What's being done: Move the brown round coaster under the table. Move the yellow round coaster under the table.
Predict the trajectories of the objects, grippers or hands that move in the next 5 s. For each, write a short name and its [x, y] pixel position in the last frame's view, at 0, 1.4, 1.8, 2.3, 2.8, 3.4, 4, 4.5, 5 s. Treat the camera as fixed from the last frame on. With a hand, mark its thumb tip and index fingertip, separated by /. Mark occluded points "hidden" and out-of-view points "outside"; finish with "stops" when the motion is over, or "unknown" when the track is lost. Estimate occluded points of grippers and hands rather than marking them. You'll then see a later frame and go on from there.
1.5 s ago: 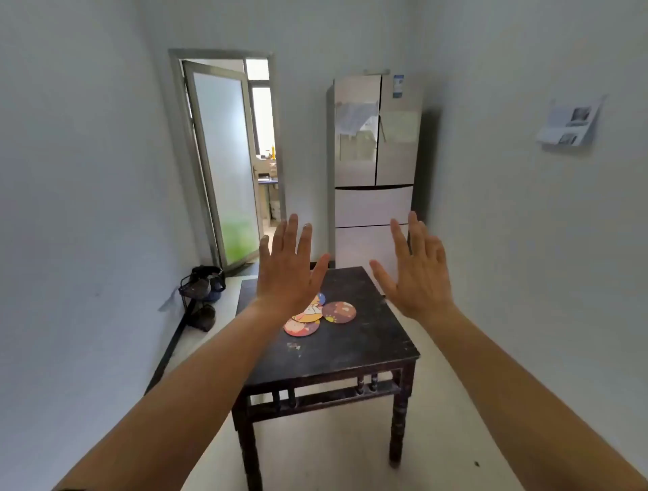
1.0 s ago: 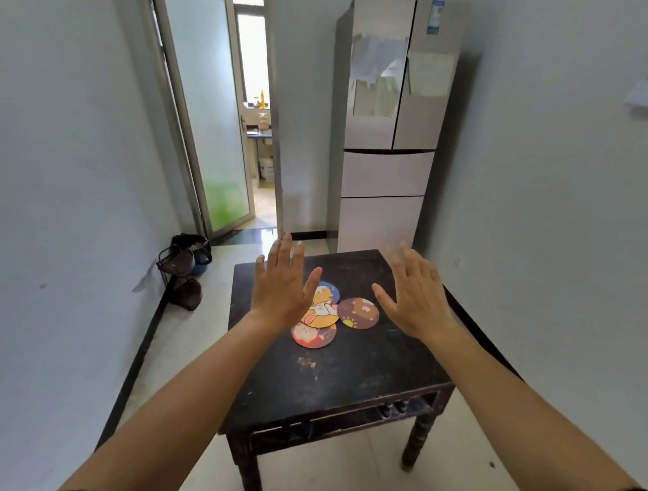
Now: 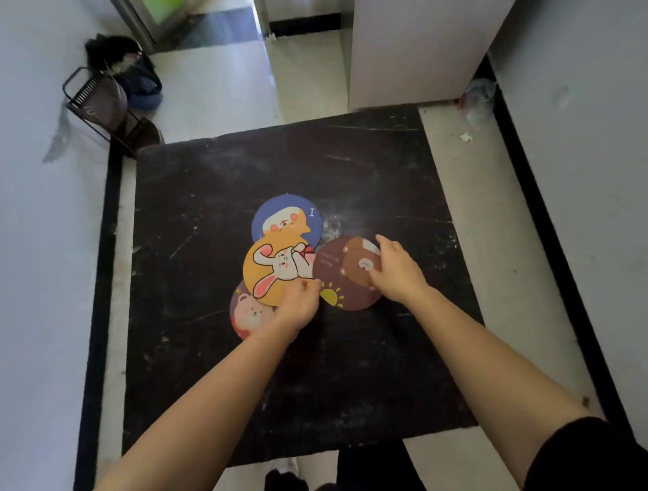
brown round bear coaster: [348, 273] [302, 409] [306, 392] [310, 392] [310, 399] stops
left hand: [321, 280]/[319, 294] [261, 414]/[261, 382] [269, 417]/[256, 391] [274, 424]/[263, 397] [278, 424]/[267, 398] [229, 398]/[181, 301] [559, 339]/[502, 273] [615, 204]/[546, 163] [431, 90]/[365, 79]
right hand: [372, 268]/[381, 235] [340, 427]/[341, 414] [346, 416]/[359, 381] [346, 427]/[345, 384] [341, 425]/[346, 384] [483, 446]/[601, 371] outside outside [470, 54]/outside

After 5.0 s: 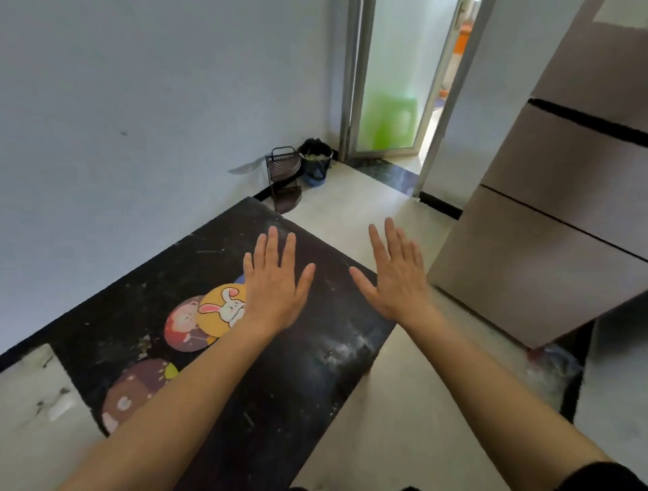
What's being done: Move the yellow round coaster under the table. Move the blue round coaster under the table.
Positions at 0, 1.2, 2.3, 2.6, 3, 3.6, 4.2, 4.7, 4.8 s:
yellow round rabbit coaster: [226, 310] [227, 312] [281, 346] [297, 369] [298, 371] [304, 379] stops
left hand: [308, 263]/[288, 235] [208, 321]/[203, 327] [258, 367]/[247, 365] [276, 391]/[265, 391] [282, 400]/[286, 392] [291, 406]/[285, 402] [285, 401]/[284, 404] [202, 244]/[162, 226] [212, 231]/[171, 213]
right hand: [354, 267]/[375, 224] [240, 289]/[244, 296] [304, 321]/[294, 315] [319, 346]/[311, 340] [323, 355]/[316, 349] [341, 360]/[320, 345] [331, 356]/[317, 338] [279, 219]/[280, 181] [291, 205]/[295, 163]

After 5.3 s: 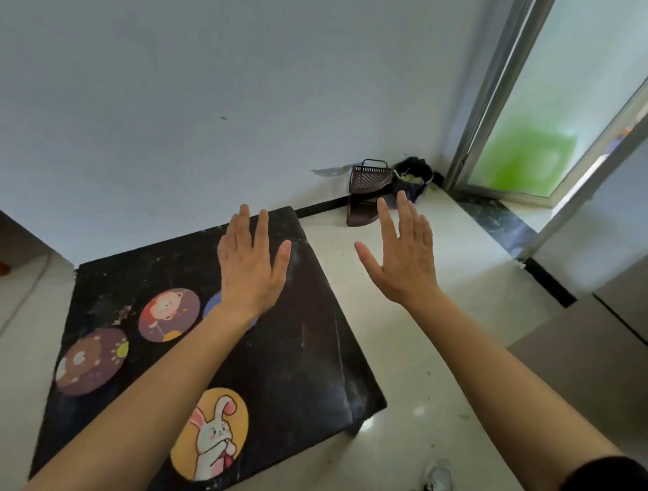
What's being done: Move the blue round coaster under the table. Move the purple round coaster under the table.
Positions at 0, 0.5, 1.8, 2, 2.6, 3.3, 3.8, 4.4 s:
blue round dog coaster: [218, 308] [218, 308] [218, 308] [218, 308] [264, 295] [297, 294] stops
left hand: [283, 243]/[261, 215] [376, 194]/[343, 179] [243, 278]/[234, 305] [251, 297]/[255, 321] [269, 308]/[268, 315] [306, 310]/[305, 320] [294, 306]/[290, 323] [203, 250]/[173, 270]
right hand: [361, 241]/[385, 200] [430, 183]/[437, 148] [222, 248]/[197, 248] [228, 269]/[208, 275] [252, 274]/[252, 279] [287, 268]/[282, 271] [280, 265]/[271, 268] [206, 214]/[178, 202]

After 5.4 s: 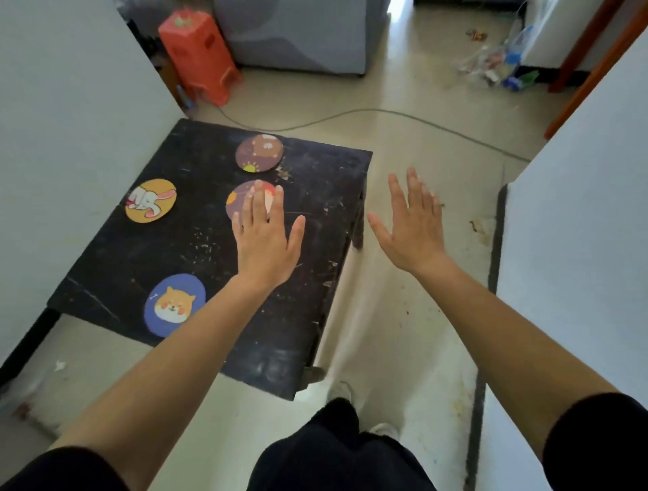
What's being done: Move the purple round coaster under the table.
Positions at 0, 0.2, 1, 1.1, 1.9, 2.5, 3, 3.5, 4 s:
purple round teddy-with-balloon coaster: [248, 201] [248, 201] [248, 201] [248, 201] [267, 201] [305, 245] stops
left hand: [299, 218]/[277, 190] [286, 204]/[259, 185] [231, 192]/[211, 204] [233, 198]/[222, 217] [272, 219]/[268, 216] [298, 266]/[293, 263] [321, 270]/[317, 262] [313, 271]/[306, 265] [322, 273]/[306, 267]
right hand: [373, 212]/[397, 176] [346, 191]/[360, 152] [253, 158]/[245, 139] [251, 165]/[242, 149] [266, 175]/[268, 179] [316, 217]/[312, 218] [324, 229]/[305, 222] [337, 228]/[315, 221] [344, 229]/[320, 226]

